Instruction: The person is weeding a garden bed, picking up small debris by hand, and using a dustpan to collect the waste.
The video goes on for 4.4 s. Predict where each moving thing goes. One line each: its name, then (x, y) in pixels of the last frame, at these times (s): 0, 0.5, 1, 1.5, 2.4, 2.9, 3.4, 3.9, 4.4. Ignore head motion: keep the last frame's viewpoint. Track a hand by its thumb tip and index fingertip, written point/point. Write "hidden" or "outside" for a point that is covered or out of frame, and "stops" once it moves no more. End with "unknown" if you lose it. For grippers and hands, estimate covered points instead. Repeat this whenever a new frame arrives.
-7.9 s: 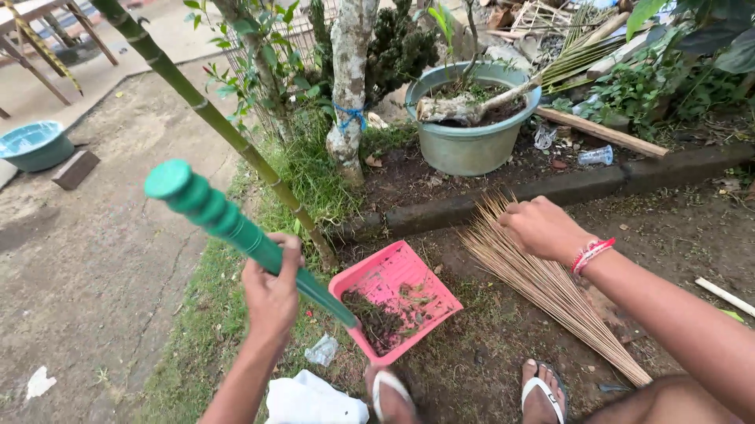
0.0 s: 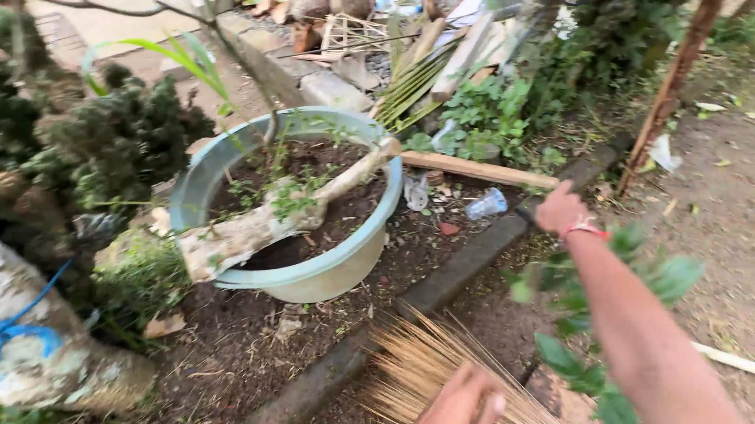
long leafy weed: (590, 300) (535, 289) (506, 277) (510, 275) (525, 272) (529, 264) stops
left hand: (508, 392)/(508, 384) (551, 268)/(528, 270) (519, 263)/(507, 258) (532, 267)/(523, 255) (539, 263)/(540, 260) (544, 272)/(533, 253) (528, 277)/(532, 263) (544, 262)/(544, 263) (543, 270)/(549, 268)
right hand: (542, 211)/(568, 185) (514, 226)/(511, 232) (508, 199)/(498, 206) (506, 202)/(509, 203) (521, 198)/(518, 205) (531, 200)/(523, 208) stops

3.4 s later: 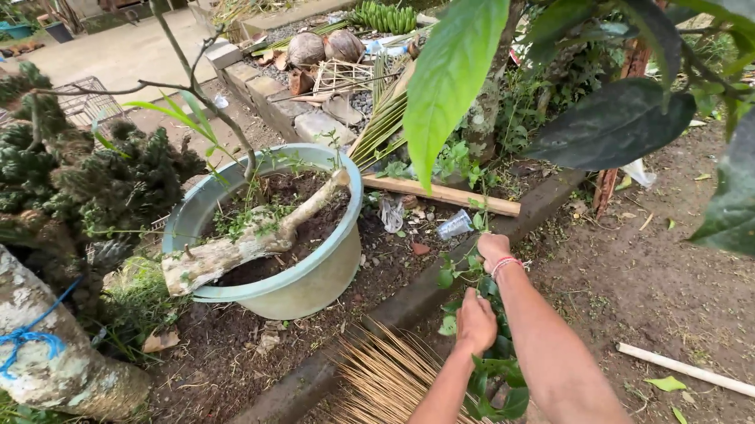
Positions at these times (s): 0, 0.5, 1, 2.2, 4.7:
long leafy weed: (484, 300) (490, 303) (490, 302) (492, 307) (393, 362)
left hand: (484, 316)/(490, 301) (498, 300)/(502, 301) (497, 309)/(504, 306) (501, 325)/(493, 305) outside/(344, 422)
right hand: (487, 237)/(481, 242) (495, 231)/(493, 241) (493, 236)/(489, 243) (498, 242)/(494, 249) (392, 353)/(388, 369)

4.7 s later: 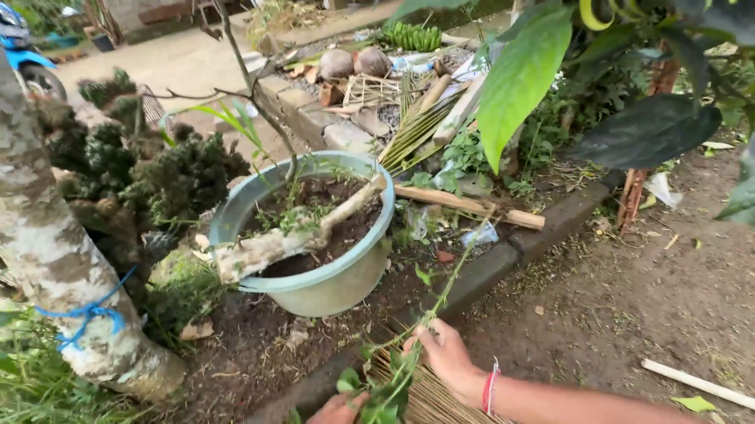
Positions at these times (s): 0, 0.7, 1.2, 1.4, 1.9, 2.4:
long leafy weed: (419, 336) (467, 305) (517, 288) (508, 291) (481, 304) (481, 304)
left hand: outside/(370, 392) (362, 371)/(369, 348) (373, 392)/(366, 367) (374, 400)/(368, 370) outside/(421, 399) outside/(491, 410)
right hand: (418, 327)/(414, 341) (474, 288)/(464, 297) (545, 270)/(544, 280) (541, 278)/(536, 295) (502, 309)/(504, 299) (501, 320)/(500, 306)

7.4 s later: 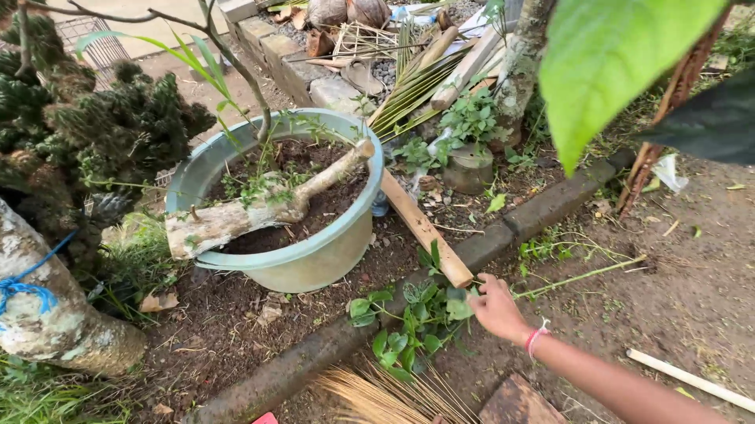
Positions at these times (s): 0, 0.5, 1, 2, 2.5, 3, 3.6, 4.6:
straw stick broom: (395, 400) (395, 384) (449, 379) (720, 238) (699, 221) (681, 207) stops
right hand: (469, 299)/(478, 279) (522, 410)/(511, 394) (610, 418)/(551, 420) (744, 296)/outside unknown

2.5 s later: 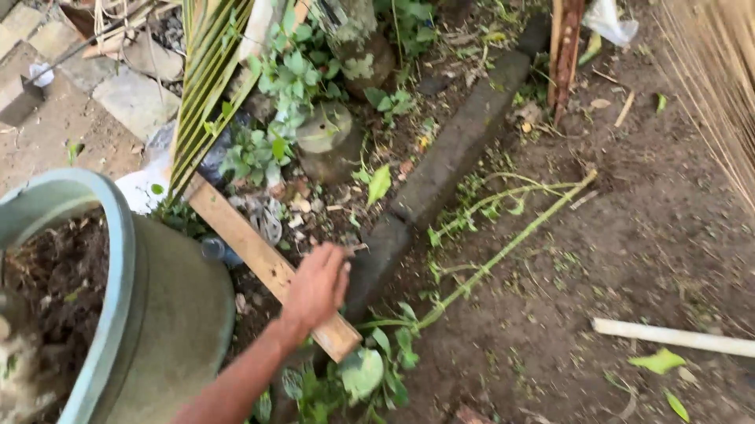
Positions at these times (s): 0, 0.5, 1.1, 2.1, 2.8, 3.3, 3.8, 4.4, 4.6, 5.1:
straw stick broom: (647, 130) (620, 108) stops
thin green weed stalk: hidden hidden (392, 20) (392, 22) outside (457, 135) (439, 211) stops
small leafy weed sprig: (392, 104) (392, 104) (392, 104) (392, 104) (392, 104) (392, 104) (392, 104) (392, 104) (392, 104) (371, 56)
left hand: (346, 272)/(348, 261) (345, 266)/(344, 263) (351, 265)/(354, 258) (352, 268)/(352, 263) (354, 257)/(353, 248) (349, 271)/(352, 263) stops

